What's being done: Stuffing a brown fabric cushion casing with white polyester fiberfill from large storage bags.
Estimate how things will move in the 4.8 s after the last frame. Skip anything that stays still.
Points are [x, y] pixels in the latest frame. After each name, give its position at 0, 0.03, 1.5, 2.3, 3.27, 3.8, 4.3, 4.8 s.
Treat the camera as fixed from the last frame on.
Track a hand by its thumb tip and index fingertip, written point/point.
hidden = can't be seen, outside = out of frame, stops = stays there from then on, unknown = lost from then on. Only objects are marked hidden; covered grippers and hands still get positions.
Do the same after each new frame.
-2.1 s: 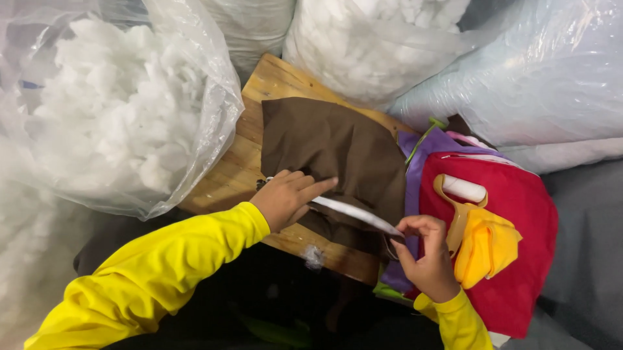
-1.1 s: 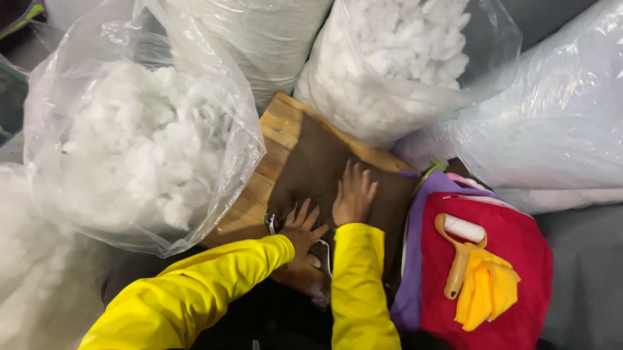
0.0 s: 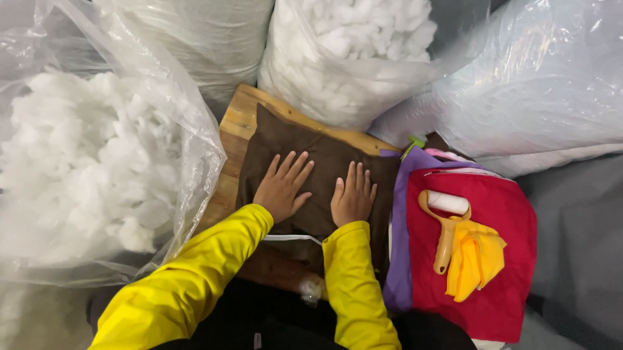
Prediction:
brown fabric cushion casing: [319, 190] [319, 192] [317, 186] [399, 185] [302, 196] [308, 192] stops
left hand: [309, 194]/[313, 162] [311, 192]/[314, 160] [311, 186]/[304, 148] [309, 203]/[326, 206] [311, 197]/[317, 161] [306, 181]/[302, 151] [310, 202]/[311, 173] [315, 194]/[316, 162]
right hand: [341, 179]/[352, 162] [345, 179]/[356, 161] [353, 188]/[359, 170] [376, 234]/[427, 210] [321, 180]/[336, 155] [330, 178]/[339, 158] [323, 198]/[334, 177] [338, 176]/[345, 158]

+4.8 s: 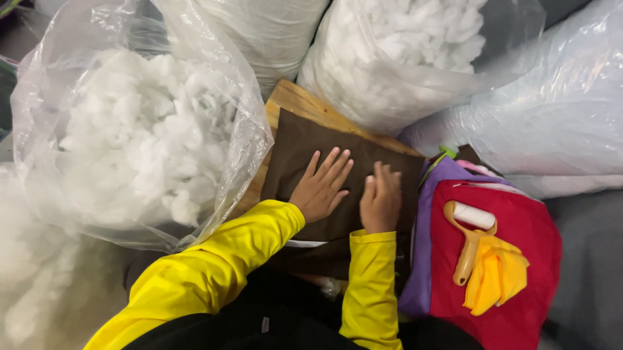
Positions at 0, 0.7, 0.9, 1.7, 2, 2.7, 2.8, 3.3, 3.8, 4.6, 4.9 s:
brown fabric cushion casing: [341, 192] [340, 192] [337, 196] [342, 201] [355, 200] [380, 203] [383, 204] [391, 204] [376, 197] [386, 200] [393, 209]
left hand: [347, 192]/[352, 162] [349, 233]/[354, 218] [331, 258]/[340, 242] [324, 268]/[323, 257] [350, 234]/[348, 210] [305, 149]/[332, 146] [302, 143]/[332, 139] [332, 145]/[341, 142] [335, 140]/[342, 133] [325, 163]/[323, 150] [338, 167]/[345, 159]
right hand: [369, 178]/[379, 161] [386, 230]/[386, 208] [389, 250]/[386, 233] [381, 285]/[386, 266] [430, 244]/[435, 238] [459, 261]/[462, 224] [455, 287]/[468, 228] [483, 222]/[464, 209] [454, 227]/[452, 217] [456, 224]/[467, 225] [478, 219]/[466, 207]

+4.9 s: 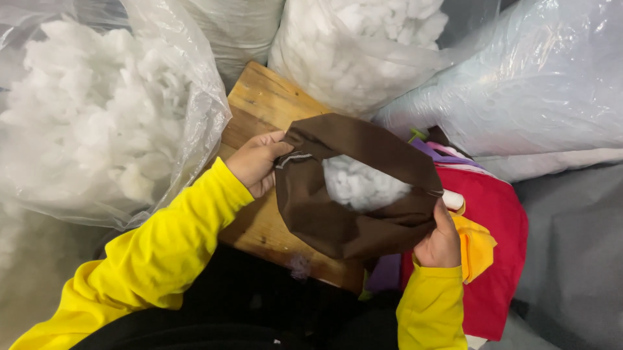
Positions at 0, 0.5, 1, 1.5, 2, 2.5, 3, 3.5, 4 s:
brown fabric cushion casing: [355, 187] [338, 181] [352, 192] [344, 187] [331, 171] [336, 166] [338, 166] [321, 170] [196, 232]
left hand: [299, 144]/[306, 136] [280, 101]/[290, 108] [287, 117]/[296, 110] [333, 166]/[344, 153] [310, 169]/[310, 174] [311, 170]/[323, 144] [327, 176]/[323, 168] [310, 187]/[319, 160] [116, 120]/[115, 105]
right hand: [438, 195]/[427, 183] [415, 199]/[404, 195] [430, 193]/[416, 184] [390, 202]/[415, 178] [350, 188]/[358, 185] [369, 177]/[366, 175] [341, 194]/[344, 187] [342, 182]/[348, 172] [188, 211]/[189, 187]

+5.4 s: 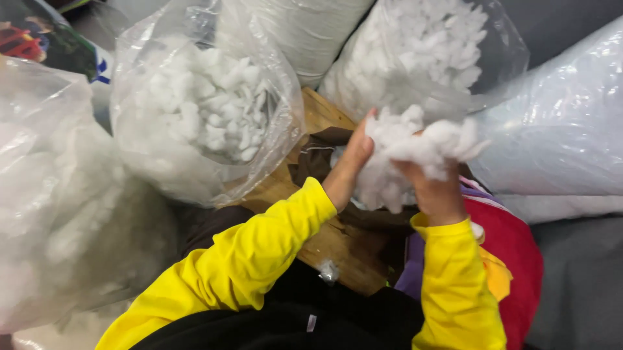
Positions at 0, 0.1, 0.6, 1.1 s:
handful of white fiberfill: [409, 151] [415, 164] [382, 167] [351, 136]
left hand: [373, 135]/[375, 104] [420, 173]/[398, 124] [381, 149]/[380, 137] [357, 121]/[350, 110]
right hand: [395, 155]/[405, 137] [398, 162]/[410, 144] [406, 187]/[404, 179] [384, 192]/[392, 187]

